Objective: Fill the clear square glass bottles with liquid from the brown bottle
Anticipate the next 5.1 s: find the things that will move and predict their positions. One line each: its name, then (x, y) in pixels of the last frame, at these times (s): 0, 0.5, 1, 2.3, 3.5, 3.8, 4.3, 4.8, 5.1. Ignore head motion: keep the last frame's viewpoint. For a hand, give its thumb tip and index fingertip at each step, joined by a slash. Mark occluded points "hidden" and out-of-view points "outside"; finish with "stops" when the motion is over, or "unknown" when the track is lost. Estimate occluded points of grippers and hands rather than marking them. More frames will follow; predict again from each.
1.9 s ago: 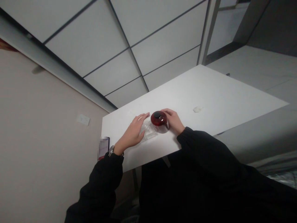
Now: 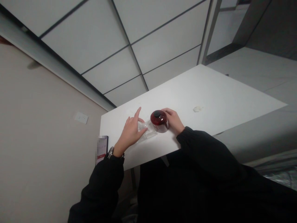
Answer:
left hand: (146, 127)/(142, 107) (147, 129)/(146, 107) (148, 128)/(143, 124) (149, 136)/(146, 120) (149, 135)/(147, 124) stops
right hand: (161, 112)/(159, 113) (161, 112)/(159, 113) (161, 112)/(159, 113) (151, 120)/(152, 113) (152, 123)/(153, 115) (152, 124)/(152, 115) (152, 123)/(152, 116) (153, 121)/(153, 115) (153, 120)/(152, 115)

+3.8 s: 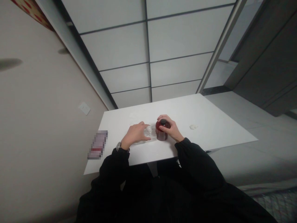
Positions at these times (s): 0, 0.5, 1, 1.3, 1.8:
black bottle cap: (163, 122) (163, 122) (163, 121) (163, 120) (174, 107)
right hand: (158, 127)/(158, 120) (159, 126)/(159, 121) (159, 125)/(159, 121) (160, 124)/(159, 120) (171, 112)/(171, 106)

